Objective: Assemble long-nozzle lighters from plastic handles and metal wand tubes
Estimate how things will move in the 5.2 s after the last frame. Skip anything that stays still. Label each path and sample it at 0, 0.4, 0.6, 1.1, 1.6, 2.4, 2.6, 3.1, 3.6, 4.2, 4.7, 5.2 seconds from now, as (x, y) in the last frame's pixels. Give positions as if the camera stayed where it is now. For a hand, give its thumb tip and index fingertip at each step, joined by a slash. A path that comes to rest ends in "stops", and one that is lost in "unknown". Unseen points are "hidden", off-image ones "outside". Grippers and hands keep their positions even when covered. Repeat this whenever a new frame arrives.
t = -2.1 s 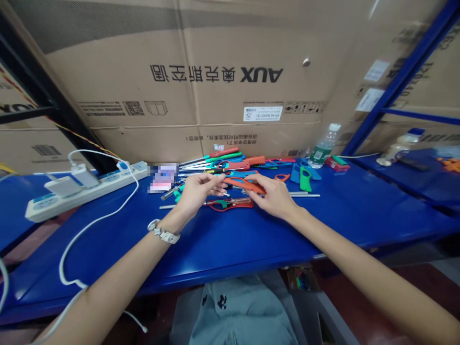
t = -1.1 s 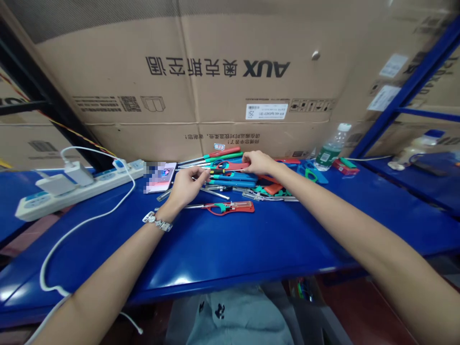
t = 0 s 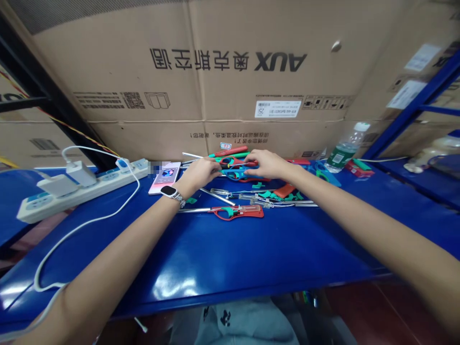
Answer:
red plastic handle shell: (300, 162) (300, 162) (300, 162) (300, 162) (300, 162) (300, 162) (300, 162) (294, 161) (297, 156) (290, 175) (259, 209) (240, 202)
left hand: (222, 174)/(220, 176) (205, 176)/(207, 178) (194, 182)/(197, 184) (217, 220)/(222, 208) (263, 183)/(264, 185) (284, 160)/(287, 162) (283, 162)/(287, 164) (277, 166)/(281, 166) (287, 156)/(287, 158) (274, 163)/(271, 167) (242, 190)/(244, 193) (215, 188)/(207, 207)
right hand: (245, 172)/(242, 166) (246, 177)/(242, 168) (250, 176)/(244, 167) (241, 217)/(234, 210) (284, 189)/(279, 191) (318, 165)/(308, 162) (319, 164)/(309, 161) (316, 165)/(307, 164) (315, 164)/(308, 163) (303, 162)/(296, 169) (261, 192)/(257, 208) (239, 201)/(239, 200)

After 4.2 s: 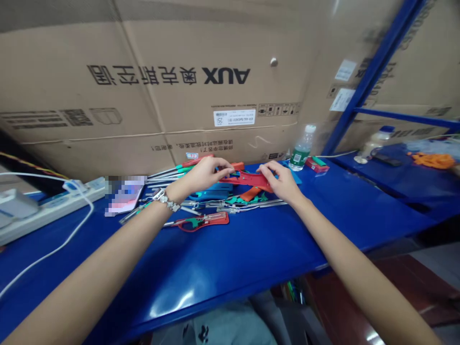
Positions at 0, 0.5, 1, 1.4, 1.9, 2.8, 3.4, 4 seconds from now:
red plastic handle shell: (251, 180) (218, 218) (199, 214) (202, 220) (203, 218) (206, 220) stops
left hand: (233, 170)/(233, 174) (198, 202)/(203, 204) (171, 203)/(167, 223) (175, 205)/(176, 210) (187, 235)/(185, 218) (191, 235)/(188, 224) (187, 237)/(186, 222) (183, 237)/(182, 226)
right hand: (259, 167)/(257, 174) (216, 201)/(218, 217) (198, 213)/(201, 212) (202, 229)/(199, 215) (207, 225)/(206, 215) (208, 227)/(207, 216) (208, 225)/(208, 216) (207, 227)/(205, 217)

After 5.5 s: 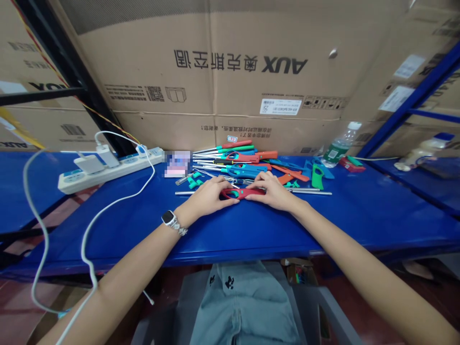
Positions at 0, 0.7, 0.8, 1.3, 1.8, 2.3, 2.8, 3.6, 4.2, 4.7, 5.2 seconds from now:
left hand: (238, 201)/(233, 193) (238, 201)/(237, 190) (239, 201)/(237, 191) (236, 202)/(235, 188) (225, 194)/(232, 190) (223, 193)/(229, 189) (221, 193)/(228, 190) (238, 200)/(233, 192) stops
right hand: (246, 198)/(245, 191) (247, 197)/(246, 191) (247, 198)/(247, 192) (247, 198)/(246, 193) (249, 197)/(246, 191) (249, 197)/(245, 191) (248, 197)/(244, 191) (247, 197)/(244, 192) (247, 197)/(246, 194) (236, 200)/(235, 195) (241, 197)/(240, 194)

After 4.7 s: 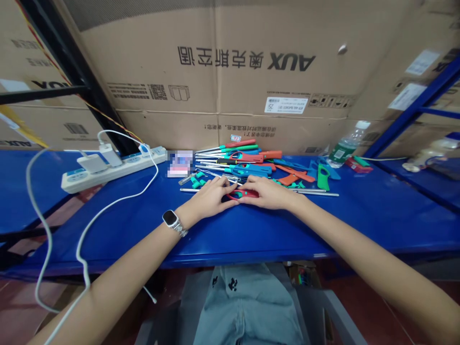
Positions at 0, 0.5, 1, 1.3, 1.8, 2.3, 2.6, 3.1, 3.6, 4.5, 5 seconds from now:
red plastic handle shell: (247, 194) (248, 193) (246, 193) (245, 194) (246, 195) (245, 195) (243, 193) (244, 194) (242, 191) (217, 190) (182, 185)
red lighter body with metal wand: (236, 195) (238, 195) (236, 195) (234, 194) (236, 194) (235, 194) (233, 192) (235, 193) (233, 189) (210, 178) (186, 164)
left hand: (240, 202)/(239, 186) (242, 201)/(239, 192) (241, 200)/(235, 191) (240, 198)/(239, 194) (240, 197)/(241, 195) (240, 197)/(240, 194) (236, 195)/(237, 193) (236, 196)/(238, 194) (234, 193)/(234, 189) (215, 153)/(214, 174) (204, 156)/(191, 164)
right hand: (240, 200)/(238, 195) (245, 197)/(244, 194) (244, 199)/(251, 194) (246, 201)/(252, 197) (246, 200)/(252, 201) (243, 199)/(245, 197) (246, 198)/(250, 200) (243, 198)/(251, 201) (242, 197)/(251, 198) (216, 173)/(222, 202) (211, 181)/(212, 186)

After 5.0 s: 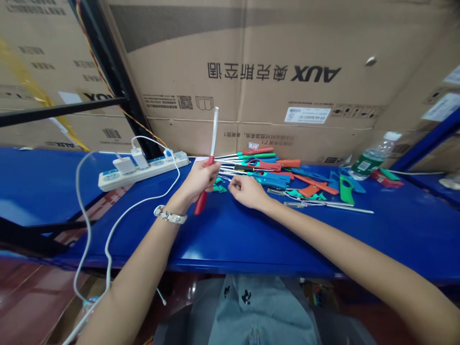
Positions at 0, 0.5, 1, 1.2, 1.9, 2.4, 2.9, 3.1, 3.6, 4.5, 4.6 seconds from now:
red plastic handle shell: (204, 190) (220, 175) (240, 194) (240, 193) (239, 194) (242, 197) (244, 198) (245, 192) (245, 190) (254, 189) (256, 192)
red lighter body with metal wand: (209, 170) (225, 170) (245, 191) (245, 190) (245, 190) (246, 195) (247, 195) (250, 189) (254, 186) (261, 182) (263, 184)
small green nozzle collar: hidden hidden (287, 169) (291, 171) (272, 182) (254, 193) (250, 194) (260, 185) (266, 180) (272, 170) (274, 173)
left hand: (226, 163)/(213, 170) (232, 171)/(226, 180) (250, 194)/(240, 202) (250, 194)/(239, 201) (247, 195)/(236, 201) (245, 201)/(239, 205) (251, 204)/(249, 203) (248, 198)/(245, 192) (242, 196)/(238, 198) (259, 194)/(252, 202) (258, 195)/(249, 201)
right hand: (229, 187)/(230, 192) (224, 184)/(231, 185) (288, 169)/(291, 173) (292, 167)/(293, 172) (268, 179)/(268, 183) (253, 192)/(255, 191) (248, 192)/(253, 192) (261, 182)/(262, 183) (271, 177)/(273, 181) (259, 183)/(250, 188) (261, 180)/(254, 187)

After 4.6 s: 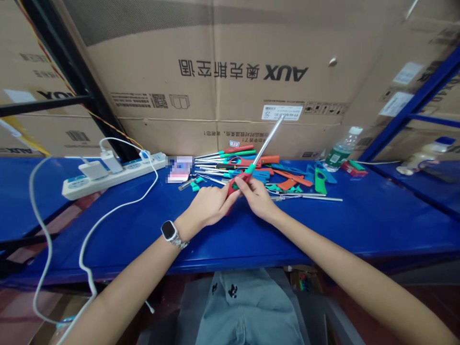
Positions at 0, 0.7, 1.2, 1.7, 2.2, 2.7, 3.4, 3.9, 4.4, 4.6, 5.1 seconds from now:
red plastic handle shell: (234, 189) (228, 203) (238, 200) (239, 200) (236, 199) (228, 196) (216, 207) (219, 201) (225, 203) (226, 203) (216, 204)
red lighter body with metal wand: (241, 181) (222, 202) (224, 200) (225, 201) (224, 202) (207, 197) (199, 207) (203, 201) (205, 204) (206, 204) (201, 210)
small green nozzle collar: (251, 170) hidden hidden hidden hidden (191, 200) (186, 209) (190, 202) (188, 204) (187, 208) (185, 217)
black and yellow screwdriver: (222, 166) (222, 166) (222, 166) (224, 166) (238, 156) (256, 174) (251, 177) (251, 174) (257, 168) (255, 168) (233, 169)
left hand: (238, 192)/(230, 199) (223, 181)/(210, 199) (228, 187)/(219, 194) (230, 206)/(229, 198) (244, 206)/(238, 195) (238, 201)/(234, 195) (242, 204)/(234, 199) (243, 203)/(237, 199) (238, 210)/(234, 199) (233, 206)/(229, 201) (204, 182)/(206, 186)
right hand: (236, 177)/(232, 185) (221, 207)/(220, 197) (234, 176)/(227, 174) (231, 173)/(230, 167) (232, 160)/(241, 159) (248, 167)/(254, 172) (243, 172)/(248, 176) (243, 169)/(248, 171) (245, 165)/(254, 166) (242, 166)/(250, 168) (220, 170)/(225, 172)

